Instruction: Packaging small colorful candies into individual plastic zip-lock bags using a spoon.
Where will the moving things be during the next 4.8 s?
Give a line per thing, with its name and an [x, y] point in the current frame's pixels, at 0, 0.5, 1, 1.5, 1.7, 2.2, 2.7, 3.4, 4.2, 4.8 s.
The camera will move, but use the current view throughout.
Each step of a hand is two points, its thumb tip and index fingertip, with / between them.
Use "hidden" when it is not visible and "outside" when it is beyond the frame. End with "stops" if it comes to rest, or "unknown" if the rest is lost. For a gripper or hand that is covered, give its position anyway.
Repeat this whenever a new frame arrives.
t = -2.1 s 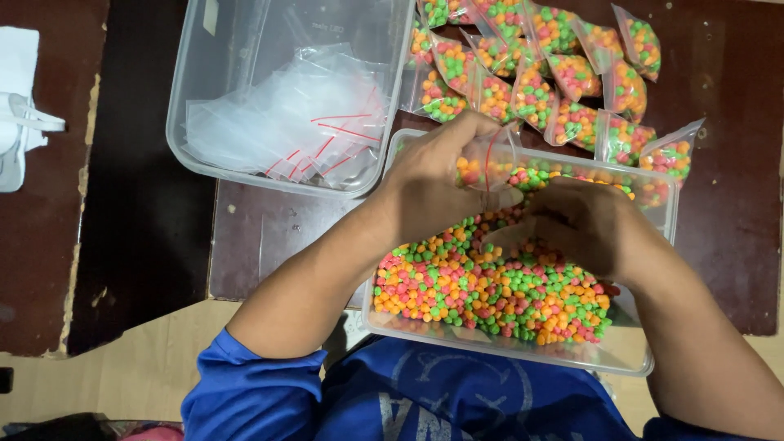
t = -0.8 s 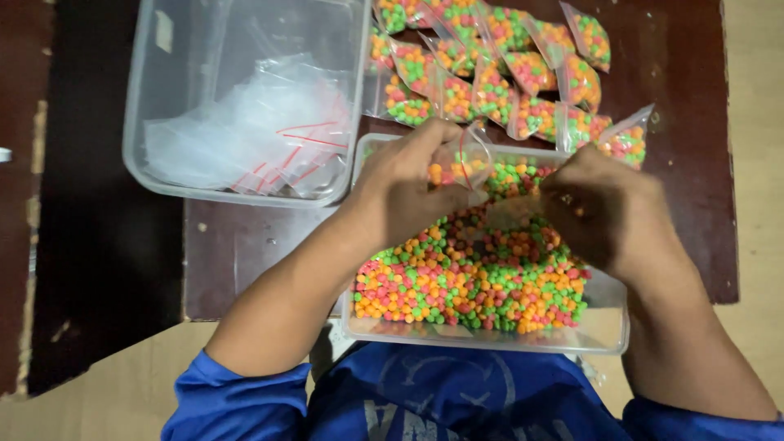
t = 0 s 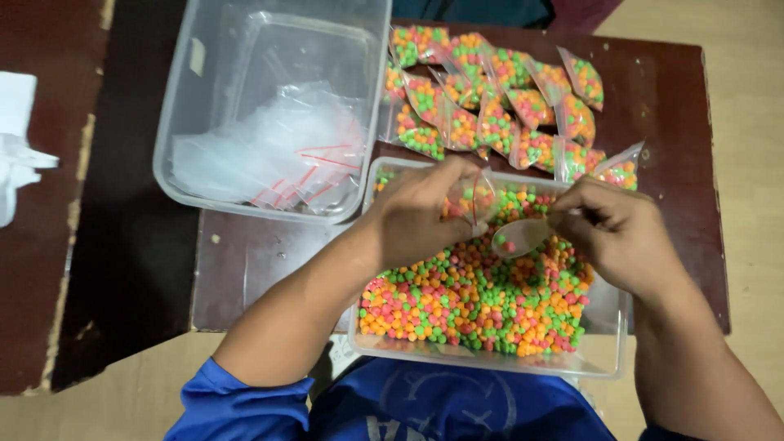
small zip-lock bag of colorful candies: [470, 202] [467, 192] [457, 176] [463, 183] [465, 183] [465, 184] [473, 206] [451, 170] [462, 179] [469, 200]
clear plastic spoon: [529, 234] [557, 164] [475, 249] [477, 248] [476, 252] [487, 268] [531, 198] [490, 217] [486, 271] [539, 206]
left hand: [477, 224]/[477, 174] [493, 205]/[482, 165] [482, 193]/[471, 148] [486, 203]/[468, 150] [487, 204]/[468, 149] [487, 204]/[471, 153] [473, 230]/[474, 190] [473, 191]/[466, 146] [482, 197]/[468, 149] [474, 227]/[475, 180]
right hand: [555, 216]/[552, 221] [611, 155]/[605, 167] [466, 247]/[469, 245] [491, 230]/[494, 237] [493, 234]/[492, 239] [503, 247]/[497, 246] [571, 179]/[566, 180] [525, 204]/[510, 220] [503, 251]/[492, 252] [583, 183]/[576, 189]

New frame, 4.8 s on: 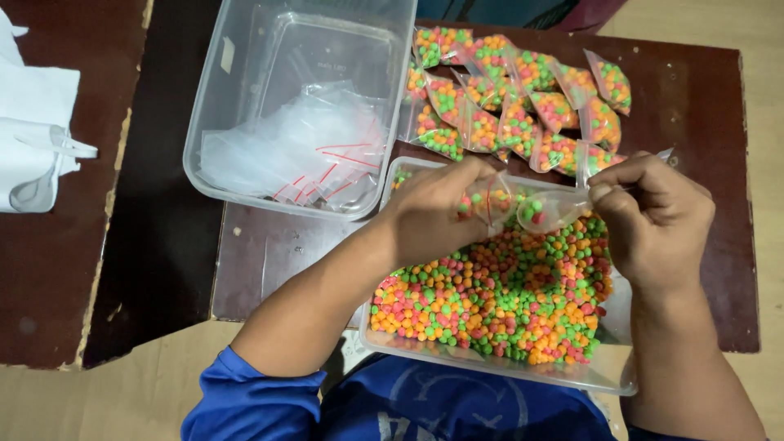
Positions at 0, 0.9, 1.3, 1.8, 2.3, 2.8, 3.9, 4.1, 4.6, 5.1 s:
small zip-lock bag of colorful candies: [485, 202] [484, 197] [485, 198] [482, 199] [484, 210] [474, 184] [479, 190] [480, 192] [484, 208] [479, 183]
clear plastic spoon: [556, 209] [517, 211] [499, 242] [523, 238] [530, 199] [556, 191] [512, 250] [541, 229] [530, 194] [533, 219]
left hand: [489, 228]/[492, 182] [486, 221]/[489, 181] [488, 224]/[493, 176] [481, 218]/[489, 175] [487, 236]/[496, 205] [501, 204]/[486, 151] [500, 204]/[495, 158] [490, 213]/[490, 169] [483, 230]/[487, 194] [490, 200]/[509, 155]
right hand: [603, 188]/[595, 194] [536, 205]/[546, 222] [499, 236]/[501, 228] [544, 211]/[544, 219] [568, 184]/[570, 198] [609, 180]/[603, 188] [536, 223]/[537, 236] [581, 204]/[570, 213] [573, 186]/[572, 200] [578, 212]/[571, 212]

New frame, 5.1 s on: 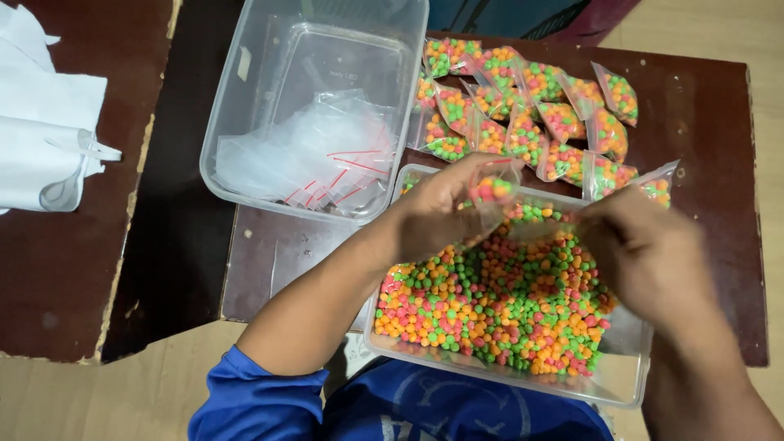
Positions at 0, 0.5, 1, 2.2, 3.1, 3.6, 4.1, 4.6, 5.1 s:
small zip-lock bag of colorful candies: [490, 192] [489, 219] [505, 198] [487, 180] [501, 200] [495, 215] [493, 217] [492, 212] [490, 210]
clear plastic spoon: [541, 229] [502, 277] stops
left hand: [501, 209]/[519, 165] [503, 252]/[532, 196] [515, 251]/[533, 185] [511, 224]/[504, 168] [501, 239]/[496, 202] [497, 258]/[501, 206] [499, 247]/[501, 203] [491, 243]/[492, 202] [490, 241]/[503, 196]
right hand: [587, 222]/[580, 223] [515, 242]/[504, 225] [544, 220]/[567, 162] [494, 231]/[503, 200] [527, 200]/[544, 166] [520, 198]/[520, 203] [509, 251]/[506, 219] [500, 241]/[498, 220] [504, 244]/[500, 222]

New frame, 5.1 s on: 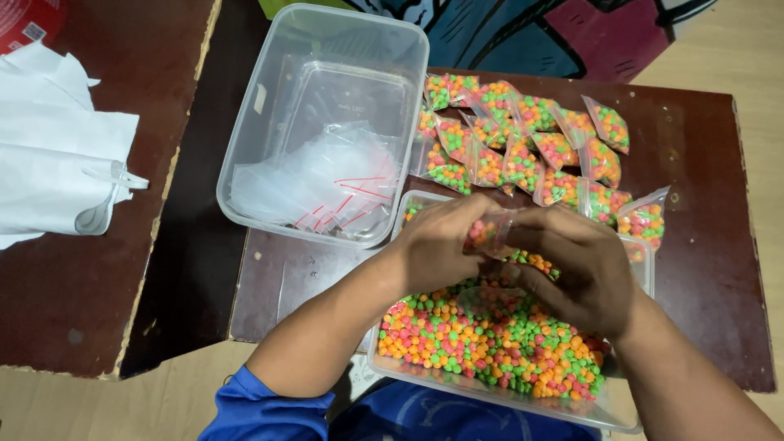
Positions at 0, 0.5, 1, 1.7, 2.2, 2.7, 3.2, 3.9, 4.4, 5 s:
small zip-lock bag of colorful candies: [488, 233] [481, 214] [471, 205] [476, 205] [471, 202] [478, 211] [482, 214] [488, 228] [493, 238] [484, 220]
clear plastic spoon: [496, 296] [499, 298] [497, 278] [500, 267] [496, 271] [506, 282] [507, 283] [560, 241] [538, 230] [527, 308]
left hand: [489, 262]/[501, 220] [509, 245]/[497, 191] [487, 237]/[497, 176] [500, 232]/[501, 192] [486, 226]/[500, 180] [505, 238]/[497, 193] [509, 241]/[497, 184] [510, 255]/[497, 202] [509, 269]/[498, 217] [509, 244]/[503, 193]
right hand: [501, 266]/[497, 245] [526, 290]/[523, 281] [540, 275]/[549, 289] [533, 268]/[540, 282] [525, 276]/[512, 268] [541, 276]/[530, 280] [535, 274]/[529, 282] [610, 243]/[605, 252] [578, 230]/[569, 242] [551, 304]/[565, 310]

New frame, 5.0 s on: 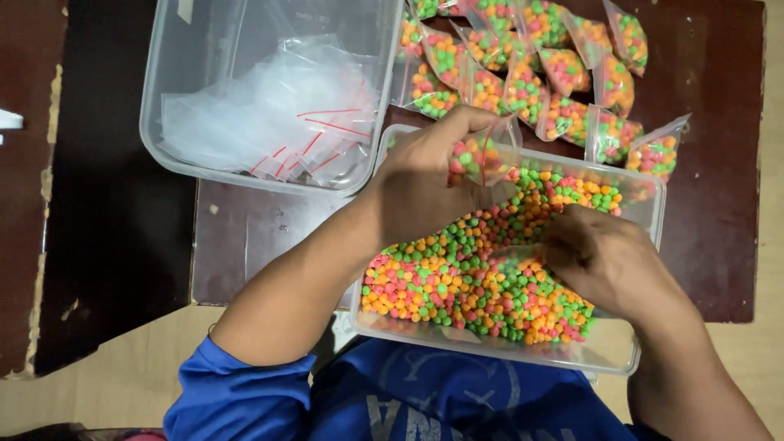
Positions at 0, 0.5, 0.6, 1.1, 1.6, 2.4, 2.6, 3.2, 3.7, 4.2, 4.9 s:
small zip-lock bag of colorful candies: [483, 159] [487, 190] [487, 190] [486, 189] [487, 188] [487, 187] [485, 190] [492, 190] [476, 161] [490, 176] [491, 178]
clear plastic spoon: [522, 255] [529, 241] [530, 233] [536, 225] [520, 255] [526, 241] [536, 235] [526, 183] [510, 261] [513, 250] [508, 255]
left hand: [515, 188]/[504, 124] [502, 209]/[497, 167] [504, 206]/[495, 167] [505, 220]/[492, 168] [491, 205]/[493, 169] [495, 223]/[495, 165] [490, 218]/[490, 173] [508, 240]/[497, 166] [506, 198]/[504, 152] [517, 206]/[496, 151] [513, 209]/[499, 151]
right hand: [546, 249]/[560, 254] [562, 230]/[566, 239] [574, 227]/[580, 235] [582, 221]/[579, 237] [537, 251]/[539, 252] [561, 231]/[557, 235] [570, 225]/[569, 233] [557, 174]/[564, 181] [529, 246]/[531, 253] [544, 235]/[546, 247] [527, 244]/[529, 251]

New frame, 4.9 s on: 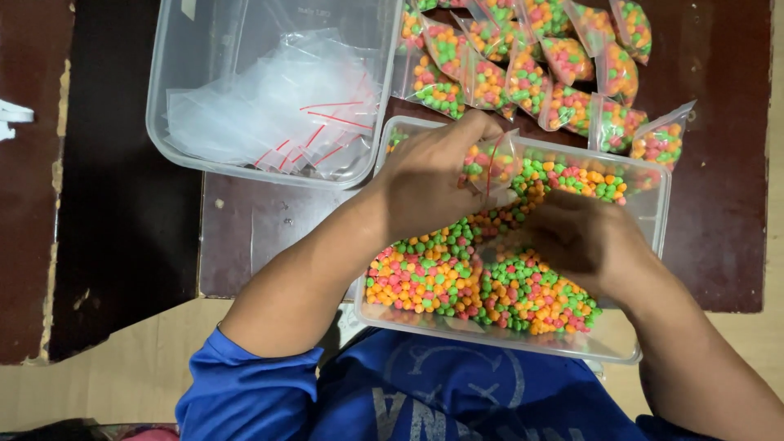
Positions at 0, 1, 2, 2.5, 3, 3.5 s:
small zip-lock bag of colorful candies: [489, 167] [489, 170] [489, 175] [487, 175] [483, 183] [502, 163]
clear plastic spoon: [508, 245] [506, 257] [571, 177] [554, 155] [523, 243] [523, 243]
left hand: [511, 197]/[497, 140] [509, 201]/[496, 141] [505, 212]/[491, 146] [477, 198]/[492, 151] [497, 233]/[535, 126] [520, 205]/[523, 157]
right hand: [527, 234]/[529, 241] [530, 236]/[531, 245] [622, 162]/[616, 171] [610, 147]/[603, 159] [538, 203]/[537, 147] [551, 148]/[557, 156]

